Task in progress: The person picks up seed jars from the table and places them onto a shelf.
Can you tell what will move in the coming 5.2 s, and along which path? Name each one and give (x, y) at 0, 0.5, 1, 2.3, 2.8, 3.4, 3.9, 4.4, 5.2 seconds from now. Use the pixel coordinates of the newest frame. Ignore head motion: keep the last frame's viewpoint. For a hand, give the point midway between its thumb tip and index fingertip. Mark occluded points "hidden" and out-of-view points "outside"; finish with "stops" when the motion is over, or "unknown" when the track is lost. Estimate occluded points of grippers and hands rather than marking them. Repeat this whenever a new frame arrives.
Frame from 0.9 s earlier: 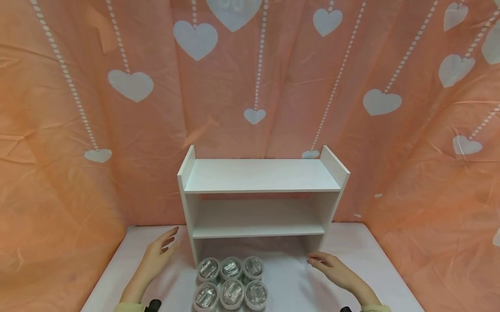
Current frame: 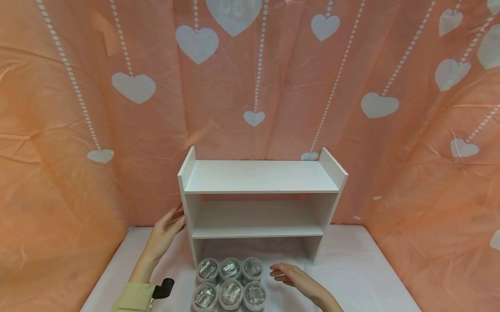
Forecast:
clear plastic seed jar: (254, 296) (254, 296) (254, 296) (256, 297) (264, 297) (276, 270) (279, 241) (264, 213) (240, 176)
right hand: (272, 267) (265, 275) (261, 281) (255, 295) (263, 293) (277, 267) (280, 236) (265, 209) (239, 172)

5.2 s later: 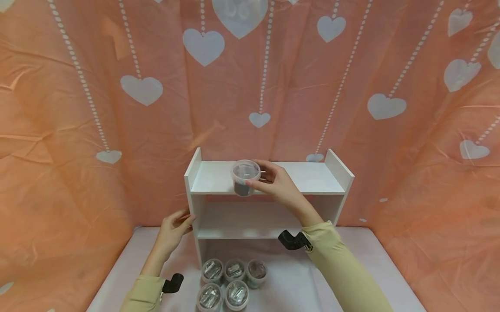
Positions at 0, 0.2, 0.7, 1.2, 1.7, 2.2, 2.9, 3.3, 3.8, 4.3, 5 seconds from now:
clear plastic seed jar: (245, 177) (243, 175) (237, 173) (235, 169) stops
right hand: (244, 173) (242, 171) (241, 168) (240, 161) (232, 162) (234, 162) (244, 160) (262, 163) (272, 187) (265, 224) (256, 259)

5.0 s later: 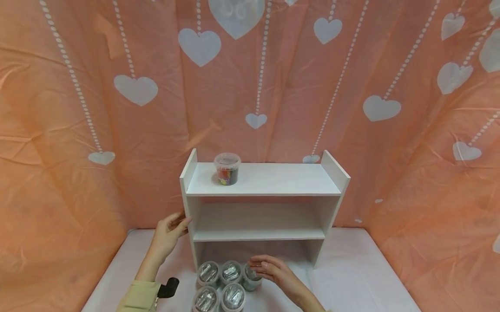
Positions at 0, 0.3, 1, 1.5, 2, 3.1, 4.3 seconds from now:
clear plastic seed jar: (233, 299) (233, 299) (233, 299) (233, 299) (232, 300) (248, 291) (267, 240)
right hand: (253, 261) (251, 272) (240, 290) (234, 298) (235, 301) (247, 286) (267, 236)

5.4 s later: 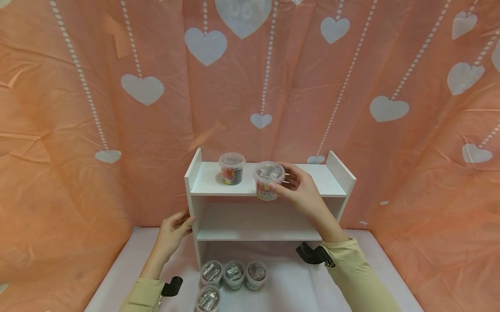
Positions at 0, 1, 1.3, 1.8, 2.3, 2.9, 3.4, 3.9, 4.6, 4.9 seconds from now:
clear plastic seed jar: (269, 180) (265, 174) (262, 171) stops
right hand: (268, 175) (269, 169) (265, 165) (264, 163) (273, 163) (286, 175) (280, 208) (260, 234) (234, 263) (227, 275)

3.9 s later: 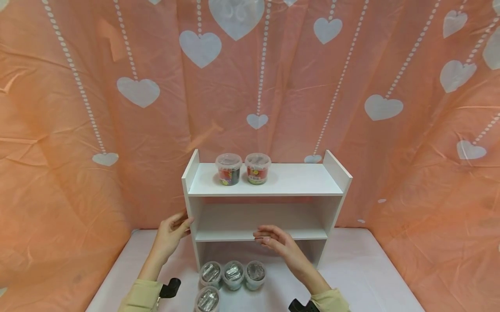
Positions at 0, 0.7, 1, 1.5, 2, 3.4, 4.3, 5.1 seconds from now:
clear plastic seed jar: (207, 302) (207, 302) (207, 302) (207, 302) (207, 302) (207, 301) (215, 301) (232, 295)
right hand: (258, 234) (233, 263) (225, 276) (217, 294) (214, 298) (208, 300) (219, 301) (231, 291)

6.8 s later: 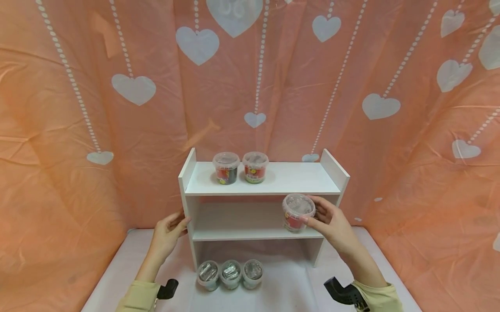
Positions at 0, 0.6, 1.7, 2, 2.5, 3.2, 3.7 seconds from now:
clear plastic seed jar: (298, 212) (306, 181) (292, 172) (289, 169) stops
right hand: (298, 208) (307, 175) (293, 165) (293, 163) (295, 163) (311, 168) (307, 187)

